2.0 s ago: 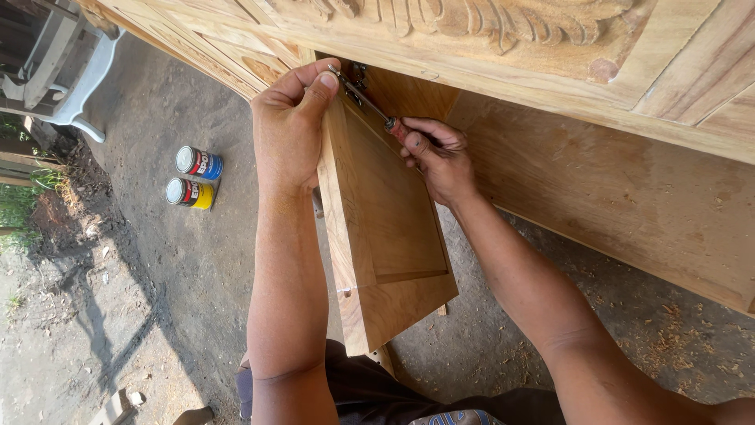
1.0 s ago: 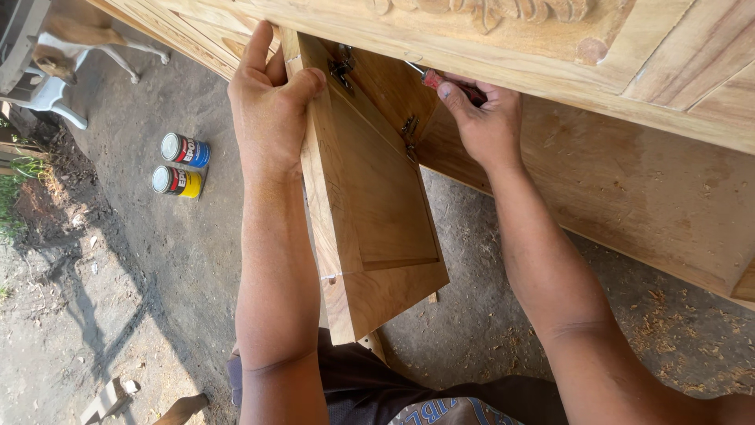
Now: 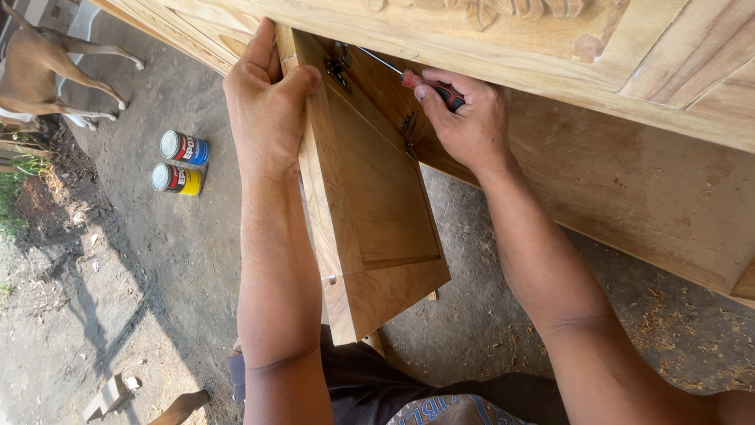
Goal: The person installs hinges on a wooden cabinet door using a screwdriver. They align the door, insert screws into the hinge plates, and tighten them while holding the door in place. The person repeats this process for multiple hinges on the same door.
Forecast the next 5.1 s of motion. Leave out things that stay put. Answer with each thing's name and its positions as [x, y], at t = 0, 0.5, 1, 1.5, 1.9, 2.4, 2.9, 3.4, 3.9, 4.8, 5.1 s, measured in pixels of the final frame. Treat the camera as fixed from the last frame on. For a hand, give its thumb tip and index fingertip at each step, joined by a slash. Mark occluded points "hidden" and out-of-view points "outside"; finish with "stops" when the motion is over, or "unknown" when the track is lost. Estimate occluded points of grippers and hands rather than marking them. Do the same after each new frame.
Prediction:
red-handled screwdriver: [413, 80] [403, 84] [403, 80] [403, 74] [412, 68] [413, 68] [407, 74] [405, 76] [402, 73] [415, 54] [406, 59]
carved wooden cabinet door: [366, 191] [364, 189] [360, 181] [357, 182] [356, 181] [358, 181] [358, 186] [355, 190] [346, 188] [348, 186] [345, 180]
left hand: [310, 75]/[276, 8] [311, 76]/[274, 10] [310, 63]/[266, 6] [312, 65]/outside [311, 64]/outside [314, 49]/[313, 49] [305, 43]/[303, 67] [303, 45]/[306, 66] [300, 42]/[306, 60] [300, 41]/[303, 58] [298, 41]/[299, 62]
right hand: [420, 86]/[427, 75] [411, 89]/[416, 79] [408, 90]/[412, 78] [411, 81]/[415, 71] [420, 80]/[424, 64] [419, 81]/[424, 59] [413, 84]/[417, 74] [414, 76]/[415, 67] [407, 84]/[409, 75] [424, 69]/[417, 60] [423, 69]/[418, 50]

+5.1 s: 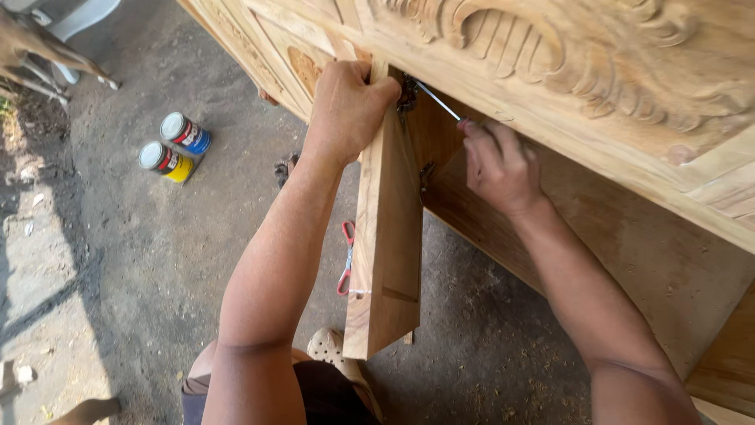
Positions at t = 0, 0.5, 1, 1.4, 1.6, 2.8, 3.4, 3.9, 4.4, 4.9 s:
left hand: [388, 84]/[378, 100] [389, 84]/[382, 97] [391, 81]/[382, 98] [390, 83]/[381, 99] [392, 80]/[383, 92] [391, 80]/[383, 90] [390, 85]/[384, 94] [391, 87]/[384, 95] [395, 134]/[392, 82] [390, 137]/[363, 59]
right hand: [475, 136]/[477, 120] [468, 136]/[471, 128] [482, 127]/[486, 114] [476, 143]/[483, 129] [470, 128]/[469, 122] [468, 138]/[475, 128] [484, 132]/[489, 121] [495, 126]/[501, 119] [478, 146]/[489, 136] [486, 147]/[497, 129]

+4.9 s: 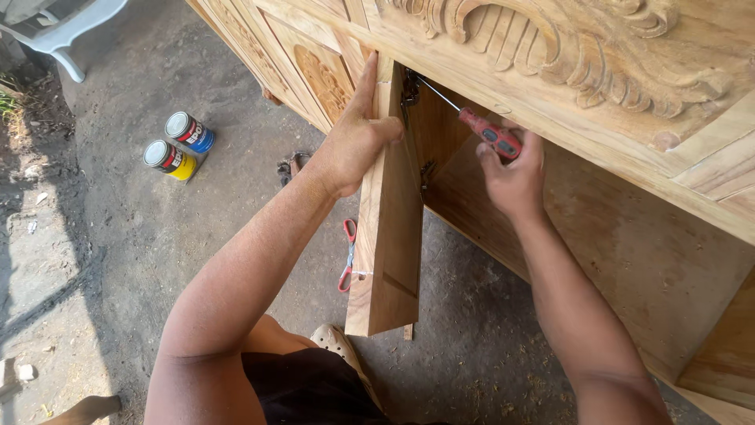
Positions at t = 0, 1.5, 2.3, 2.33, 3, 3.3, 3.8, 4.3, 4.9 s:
red-handled screwdriver: [471, 119] [470, 115] [459, 118] [462, 118] [466, 111] [467, 118] [466, 119] [462, 120] [494, 135]
left hand: [396, 131]/[370, 57] [399, 132]/[370, 54] [401, 132]/[368, 53] [402, 132]/[369, 53] [369, 87]/[379, 61] [367, 98]/[391, 93] [372, 102]/[381, 69] [374, 107]/[380, 72] [370, 262]/[397, 142]
right hand: [486, 144]/[497, 126] [494, 118]/[499, 105] [470, 133]/[474, 112] [474, 133]/[473, 115] [478, 127]/[478, 101] [477, 132]/[477, 118] [471, 124]/[465, 112] [466, 127]/[463, 116] [494, 149]/[491, 139]

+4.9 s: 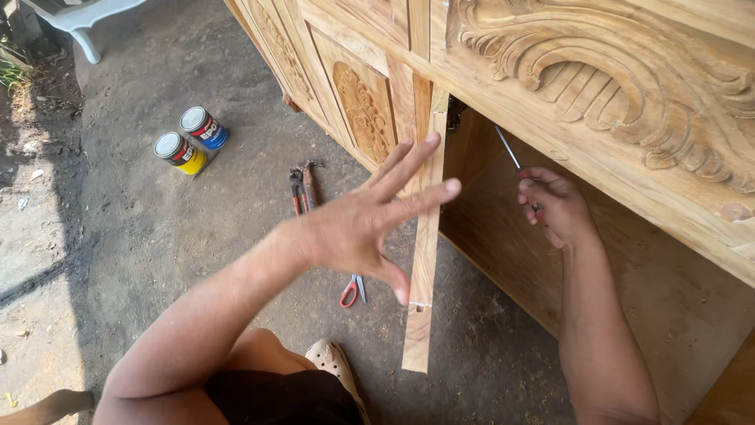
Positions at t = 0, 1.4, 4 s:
red-handled screwdriver: [521, 175] hidden [677, 343]
carved wooden cabinet door: [426, 230] [509, 214] [496, 225]
left hand: [406, 294]/[450, 180] [606, 263]/[642, 208] [425, 108]/[413, 57]
right hand: [521, 188]/[517, 178] [605, 188]/[573, 163] [689, 306]/[697, 299]

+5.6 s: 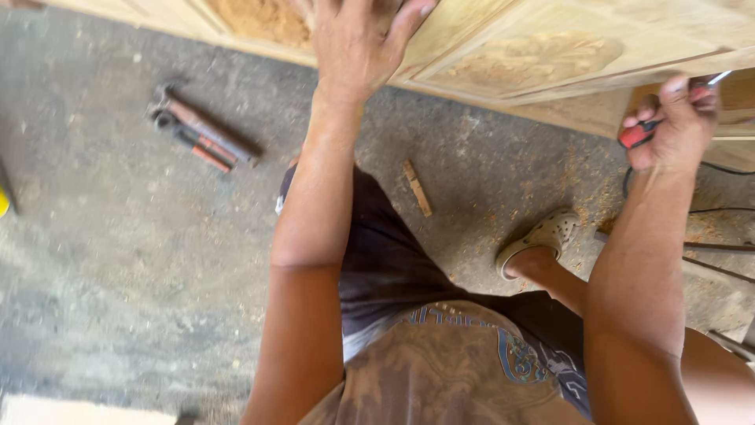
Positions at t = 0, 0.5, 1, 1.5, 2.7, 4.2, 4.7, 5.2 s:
red-handled screwdriver: [667, 116] [610, 209] hidden hidden hidden [677, 193] [671, 189] [658, 177]
carved wooden cabinet door: [543, 50] [543, 50] [543, 50] [543, 50] [529, 57] [566, 72] [568, 91] [569, 112]
left hand: [422, 9]/outside [357, 28]/outside [469, 122]/[453, 69] [542, 156]/[556, 130] [607, 89]/[612, 80] [629, 130]/[626, 121] [616, 162]/[619, 147] [589, 224]/[598, 200]
right hand: [681, 73]/[689, 76] [597, 223]/[614, 202] outside unknown

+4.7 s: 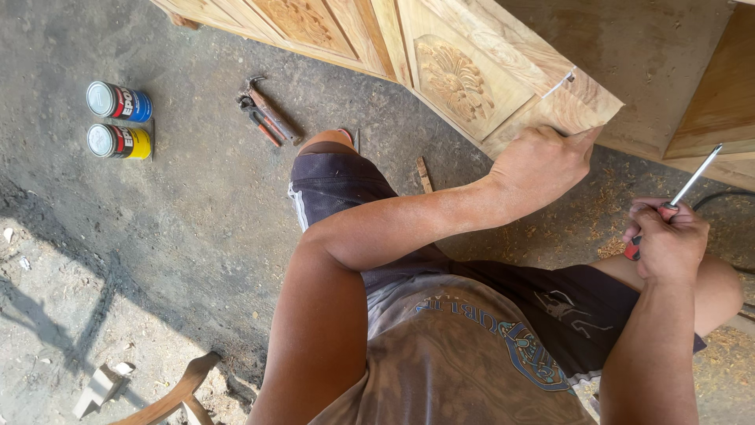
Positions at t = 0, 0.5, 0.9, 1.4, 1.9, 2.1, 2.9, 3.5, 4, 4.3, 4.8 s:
red-handled screwdriver: [669, 210] [651, 194] [601, 175] [520, 151] [486, 163] [472, 154] [490, 11] [477, 26] [467, 5] outside [442, 11]
carved wooden cabinet door: [490, 77] [454, 83] [406, 95] [373, 116] [336, 114] [326, 99] stops
left hand: [555, 154]/[558, 138] [504, 206]/[515, 182] [439, 244]/[447, 214] [391, 244]/[389, 220] [323, 207]/[324, 195] [383, 195]/[372, 175] outside [383, 2]/outside outside outside outside
right hand: [638, 206]/[636, 206] [624, 196]/[621, 189] [580, 180]/[575, 173] [503, 164]/[501, 164] [470, 174]/[470, 177] [457, 161]/[452, 165] [497, 51]/[495, 1] [489, 48]/[487, 13] [477, 19]/[484, 1] [470, 15]/[467, 2] [442, 25]/[439, 4]

